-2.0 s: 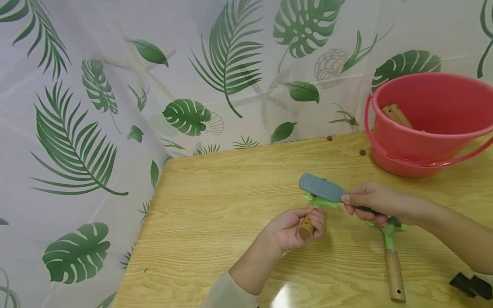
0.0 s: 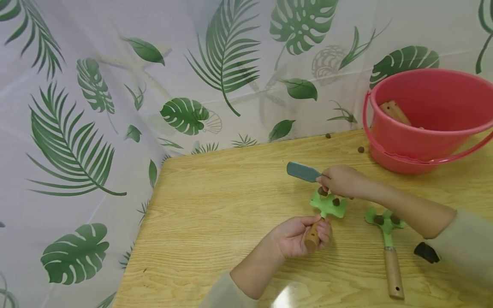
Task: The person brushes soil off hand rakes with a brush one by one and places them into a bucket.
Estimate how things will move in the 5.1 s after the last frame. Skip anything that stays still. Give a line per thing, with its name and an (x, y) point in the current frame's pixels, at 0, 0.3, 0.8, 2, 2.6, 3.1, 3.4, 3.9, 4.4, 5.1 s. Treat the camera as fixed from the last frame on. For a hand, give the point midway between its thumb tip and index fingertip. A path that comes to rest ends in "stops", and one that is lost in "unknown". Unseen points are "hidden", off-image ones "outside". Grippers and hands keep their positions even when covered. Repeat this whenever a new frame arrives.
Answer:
gray-blue cleaning brush: (320, 178) (320, 172) (324, 177) (367, 209) (356, 206) (338, 202) (328, 201) (320, 181) (328, 176) (340, 187)
green hand rake with wooden handle: (320, 221) (321, 221) (318, 219) (306, 213) (307, 215) (314, 216) (317, 218) (324, 221) (324, 220) (317, 217)
left hand: (325, 212) (326, 211) (324, 208) (311, 205) (312, 207) (319, 208) (322, 210) (329, 211) (329, 211) (324, 208)
right hand: (323, 183) (321, 177) (326, 183) (370, 212) (356, 210) (340, 207) (332, 203) (324, 186) (331, 182) (343, 193)

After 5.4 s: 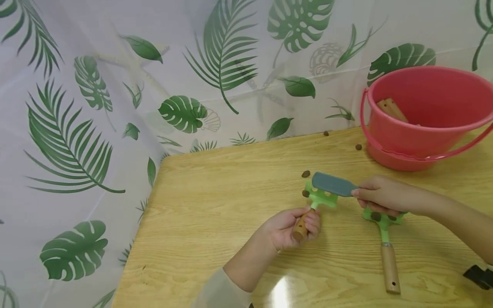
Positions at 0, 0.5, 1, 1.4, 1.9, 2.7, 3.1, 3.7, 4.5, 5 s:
gray-blue cleaning brush: (355, 190) (365, 204) (363, 206) (357, 204) (346, 198) (330, 196) (325, 186) (334, 173) (347, 170) (342, 179)
green hand rake with wooden handle: (310, 212) (306, 211) (307, 209) (310, 209) (309, 208) (316, 212) (316, 214) (300, 213) (288, 202) (288, 198)
left hand: (316, 204) (312, 203) (311, 202) (313, 202) (314, 201) (321, 205) (322, 209) (310, 214) (291, 200) (291, 196)
right hand: (357, 197) (368, 209) (366, 211) (358, 209) (347, 202) (333, 200) (329, 192) (335, 181) (345, 177) (340, 188)

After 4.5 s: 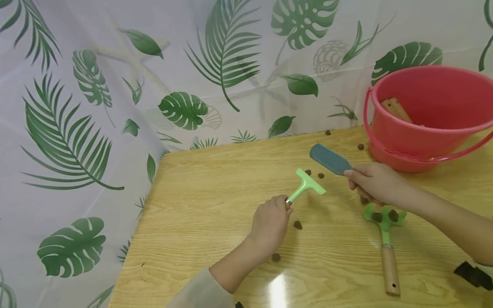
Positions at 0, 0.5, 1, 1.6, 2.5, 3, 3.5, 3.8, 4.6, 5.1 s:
gray-blue cleaning brush: (349, 171) (344, 180) (321, 199) (325, 198) (337, 180) (340, 182) (345, 186) (348, 182) (347, 178) (332, 192)
right hand: (348, 178) (342, 188) (323, 204) (325, 203) (343, 185) (348, 183) (350, 185) (354, 182) (352, 183) (333, 199)

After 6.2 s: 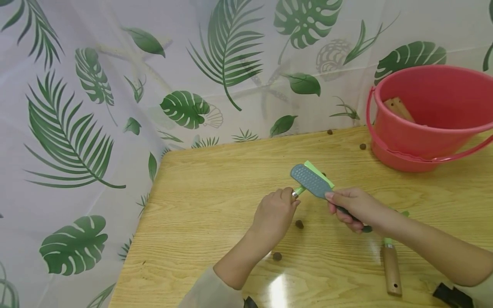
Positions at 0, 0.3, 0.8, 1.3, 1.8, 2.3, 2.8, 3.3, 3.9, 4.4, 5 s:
gray-blue cleaning brush: (330, 195) (338, 188) (346, 182) (346, 187) (346, 187) (349, 190) (348, 195) (371, 189) (388, 204) (418, 211) (445, 218)
green hand rake with wooden handle: (295, 195) (295, 196) (295, 196) (295, 198) (294, 199) (295, 198) (297, 191) (302, 187) (312, 186) (325, 170) (355, 131)
left hand: (298, 195) (299, 196) (301, 195) (300, 195) (300, 195) (303, 195) (304, 191) (310, 188) (317, 190) (326, 178) (348, 143)
right hand: (330, 200) (337, 194) (349, 187) (355, 188) (355, 189) (356, 193) (354, 196) (374, 191) (390, 208) (414, 216) (440, 222)

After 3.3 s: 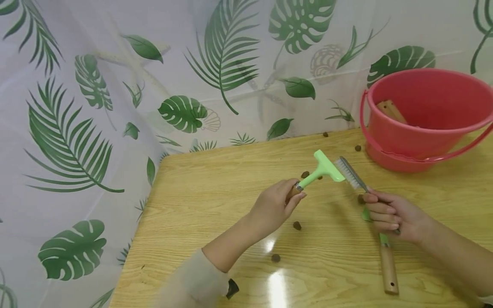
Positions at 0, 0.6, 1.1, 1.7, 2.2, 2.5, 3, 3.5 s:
gray-blue cleaning brush: (365, 189) (382, 203) (411, 209) (438, 216) (439, 220) (439, 219) (434, 217) (434, 218)
green hand rake with wooden handle: (299, 187) (308, 187) (321, 171) (349, 133) (372, 113) (379, 115) (389, 103) (393, 115)
left hand: (306, 189) (313, 190) (322, 178) (342, 144) (367, 128) (372, 125) (381, 110) (389, 104)
right hand: (369, 190) (384, 207) (408, 215) (433, 220) (436, 223) (436, 223) (428, 220) (429, 220)

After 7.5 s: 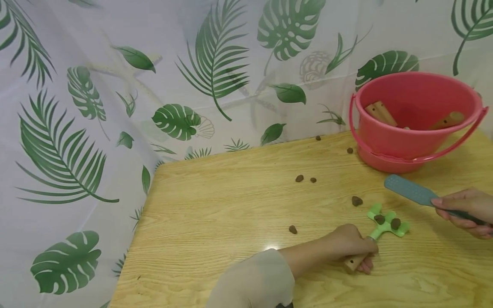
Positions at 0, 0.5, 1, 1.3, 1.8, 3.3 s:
gray-blue cleaning brush: hidden (434, 203) (430, 203) (426, 204) (396, 208) (333, 190)
green hand rake with wooden handle: (371, 240) (366, 234) (357, 229) (342, 219) (324, 205) (335, 220)
left hand: (371, 247) (364, 228) (354, 224) (342, 214) (324, 201) (336, 218)

